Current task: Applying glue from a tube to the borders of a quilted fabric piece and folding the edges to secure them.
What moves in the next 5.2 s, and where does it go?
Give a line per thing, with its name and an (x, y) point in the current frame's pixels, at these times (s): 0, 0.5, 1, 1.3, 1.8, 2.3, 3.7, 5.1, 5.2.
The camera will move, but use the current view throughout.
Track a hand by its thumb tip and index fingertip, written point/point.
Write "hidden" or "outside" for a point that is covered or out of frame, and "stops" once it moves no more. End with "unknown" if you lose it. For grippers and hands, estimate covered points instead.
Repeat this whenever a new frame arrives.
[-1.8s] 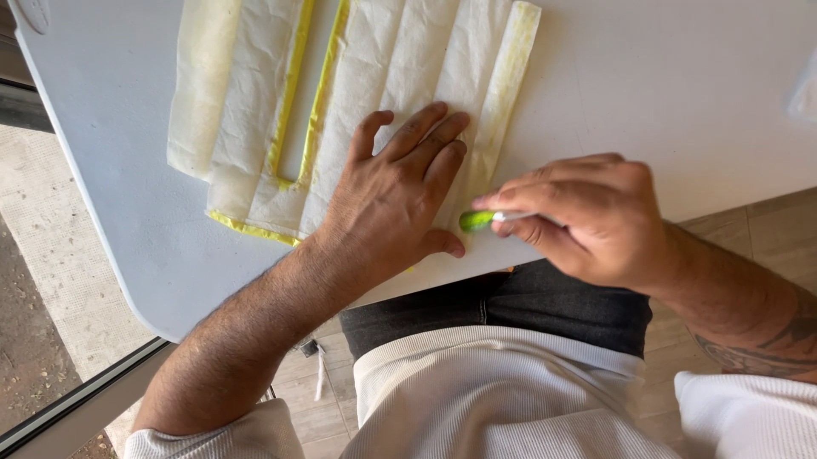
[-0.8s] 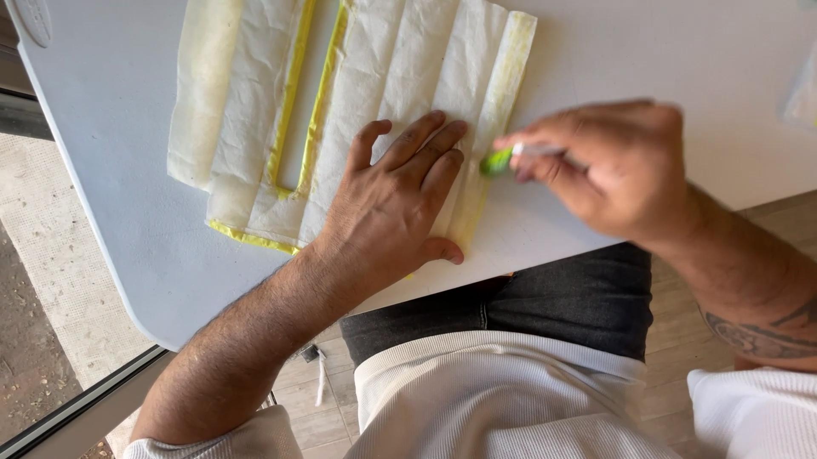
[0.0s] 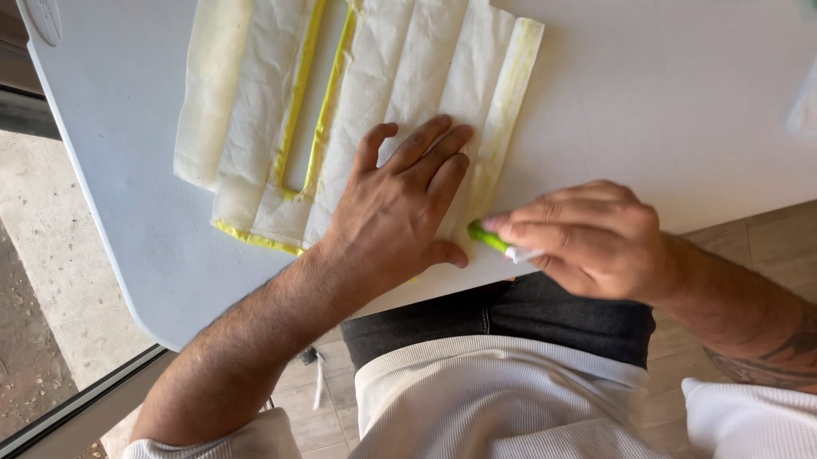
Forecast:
green glue tube: (498, 241) (488, 255) (520, 168) (529, 154) (527, 97) outside (710, 93) (594, 318) (586, 314)
small yellow glue cap: hidden hidden hidden hidden hidden hidden outside (529, 330) (567, 389)
left hand: (456, 266)/(458, 163) (454, 272)/(454, 163) (457, 267)/(460, 156) (456, 269)/(460, 157) (453, 271)/(456, 160) (442, 276)/(451, 168) outside (568, 408)/(576, 402) (559, 396)/(559, 397)
right hand: (515, 245)/(514, 227) (509, 260)/(499, 242) (530, 178)/(526, 162) (536, 161)/(532, 142) (530, 97)/(527, 92) outside (752, 93)/(765, 83) (619, 319)/(620, 301) (602, 317)/(597, 295)

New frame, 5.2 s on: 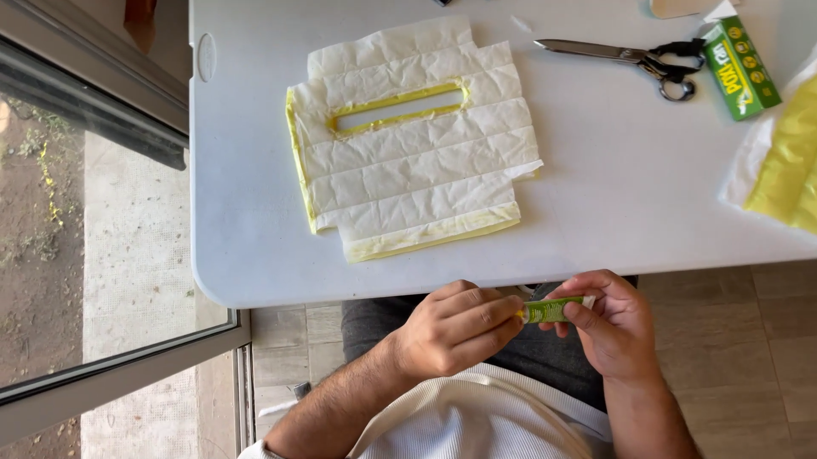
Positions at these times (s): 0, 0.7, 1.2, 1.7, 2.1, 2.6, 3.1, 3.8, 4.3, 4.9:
green glue tube: (557, 310) (645, 185) stops
small yellow glue cap: (521, 312) (613, 158) (623, 144) stops
left hand: (515, 318)/(516, 321) (416, 281)/(417, 289) (493, 235)/(478, 171) (487, 228)/(476, 169) (479, 224)/(473, 185) (480, 229)/(468, 213) (473, 214)/(466, 216) (471, 215)/(464, 199) (470, 216)/(465, 197) (388, 246)/(364, 224)
right hand: (567, 307)/(564, 292) (671, 178)/(670, 172) (500, 249)/(496, 238) (506, 250)/(499, 234) (505, 244)/(502, 227) (518, 200)/(518, 202) (519, 198)/(519, 203) (514, 198)/(521, 202) (506, 226)/(494, 215) (496, 228)/(490, 218)

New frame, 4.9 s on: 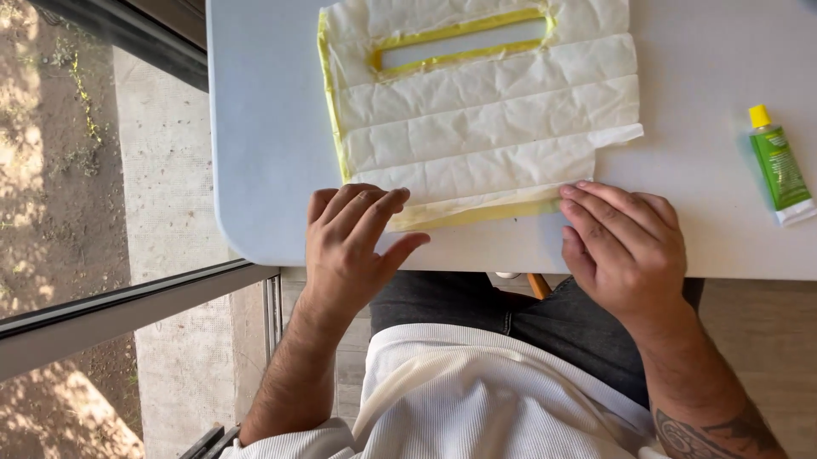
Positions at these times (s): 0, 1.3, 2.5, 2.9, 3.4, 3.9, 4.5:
white quilted fabric piece with yellow trim: (477, 92) (477, 96) (470, 92) (474, 99) (490, 122) stops
green glue tube: (780, 172) (780, 172) (780, 172) (804, 213) (620, 342) (594, 354) (738, 295)
small yellow glue cap: (760, 116) (760, 116) (760, 116) (757, 159) (547, 332) (521, 352) (490, 228)
left hand: (430, 227)/(403, 198) (370, 221)/(371, 213) (349, 263)/(380, 264) (443, 283)/(411, 209) (531, 340)/(528, 336) (514, 366)/(504, 338) (485, 215)/(507, 235)
right hand: (568, 220)/(560, 203) (576, 216)/(567, 204) (773, 191)/outside (782, 225)/outside (638, 354)/(635, 330) (616, 362)/(602, 339) (742, 312)/(755, 284)

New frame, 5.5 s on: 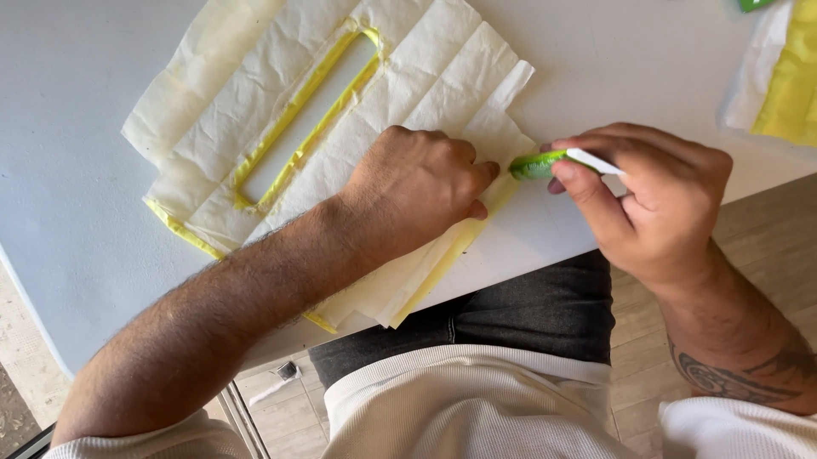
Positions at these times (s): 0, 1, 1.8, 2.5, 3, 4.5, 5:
white quilted fabric piece with yellow trim: (347, 156) (347, 156) (353, 153) (354, 150) (347, 143) (334, 145) (334, 145)
green glue tube: (557, 163) (567, 160) (546, 167) (526, 174) (538, 201) (514, 270) (484, 269)
left hand: (478, 215)/(470, 181) (466, 222)/(446, 189) (437, 263)/(461, 151) (448, 254)/(466, 134) (452, 224)/(423, 188) (425, 277)/(407, 224) (417, 271)/(409, 225)
right hand: (563, 154)/(563, 142) (565, 153)/(569, 154) (541, 169)/(541, 176) (521, 184)/(524, 195) (539, 195)/(541, 184) (522, 272)/(522, 251) (483, 287)/(485, 269)

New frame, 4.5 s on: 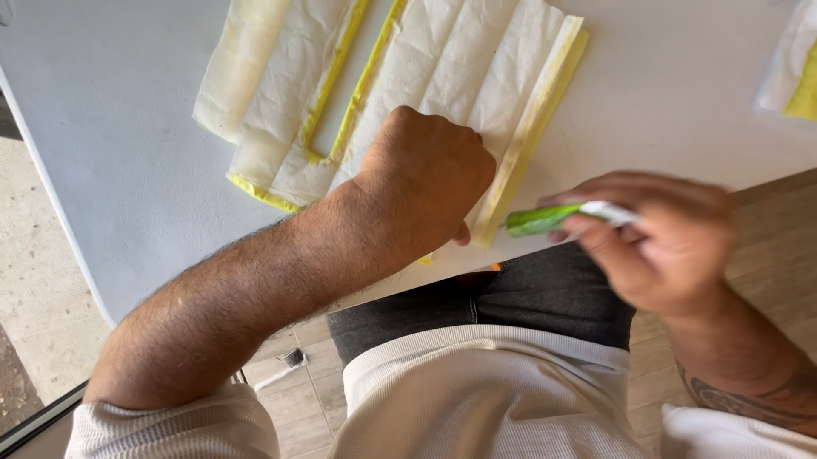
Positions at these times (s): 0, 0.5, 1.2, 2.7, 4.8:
green glue tube: (562, 218) (528, 222) (533, 200) (536, 141) hidden
left hand: (458, 241)/(443, 188) (451, 235)/(444, 190) (447, 237)/(439, 186) (431, 246)/(428, 155) (420, 250)/(428, 148)
right hand: (571, 218)/(569, 200) (526, 239)/(529, 222) (534, 205)/(535, 195) (529, 137)/(548, 130) unknown

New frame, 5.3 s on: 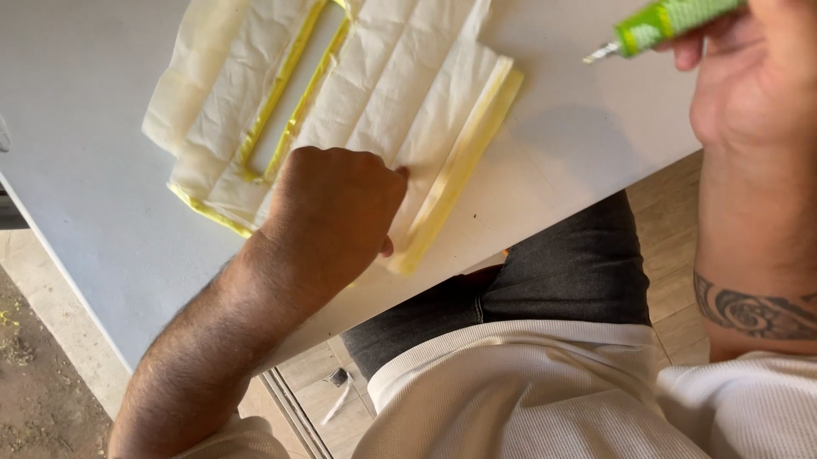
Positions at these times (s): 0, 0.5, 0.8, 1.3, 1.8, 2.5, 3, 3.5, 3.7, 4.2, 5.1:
white quilted fabric piece with yellow trim: (342, 112) (308, 132) stops
green glue tube: (674, 18) (520, 139) (487, 147) (685, 51) (594, 129) (532, 146) (521, 122) (510, 124) outside outside hidden
small yellow glue cap: hidden hidden hidden hidden (399, 113) hidden hidden hidden (536, 8) (588, 25) (588, 25)
black-handled metal scissors: hidden hidden hidden hidden outside outside outside outside outside outside (527, 8)
left hand: (387, 249)/(375, 197) (404, 157)/(385, 170) (360, 162)/(378, 179) (390, 95)/(376, 122) (391, 118)/(433, 79) (444, 156)/(445, 144) (448, 144)/(434, 124) (472, 167)/(467, 161) (324, 207)/(363, 194) (362, 343)/(328, 336) (416, 259)/(426, 251)
right hand: outside (519, 128)/(521, 126) (488, 131)/(500, 128) (726, 50)/(693, 52) (591, 143)/(612, 107) (533, 153)/(540, 127) (514, 144)/(531, 116) (522, 123)/(516, 106) outside (506, 121)/(491, 97) outside

